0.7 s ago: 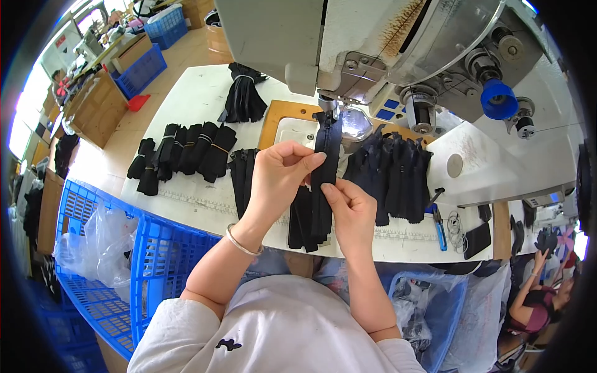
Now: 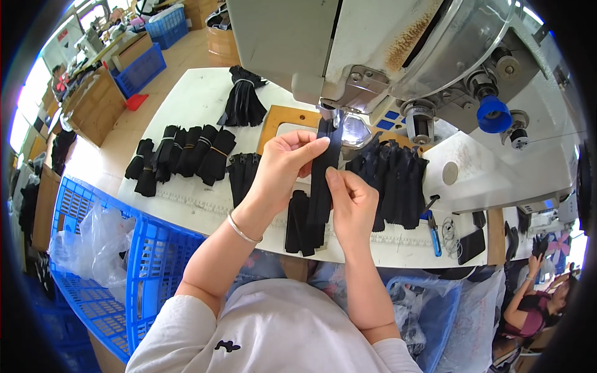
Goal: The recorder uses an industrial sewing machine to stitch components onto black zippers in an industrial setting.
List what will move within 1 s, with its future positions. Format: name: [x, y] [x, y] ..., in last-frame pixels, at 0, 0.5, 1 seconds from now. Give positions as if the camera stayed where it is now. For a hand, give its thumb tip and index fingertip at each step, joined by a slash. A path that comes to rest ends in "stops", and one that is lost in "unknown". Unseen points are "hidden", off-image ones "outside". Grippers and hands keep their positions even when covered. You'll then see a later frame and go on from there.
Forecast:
black zipper: [323, 173] [329, 124] hidden
left hand: [323, 141]/[319, 144] [315, 102]/[313, 102] [241, 153]/[237, 146]
right hand: [329, 170]/[326, 182] [329, 195]/[324, 195] [375, 180]/[389, 170]

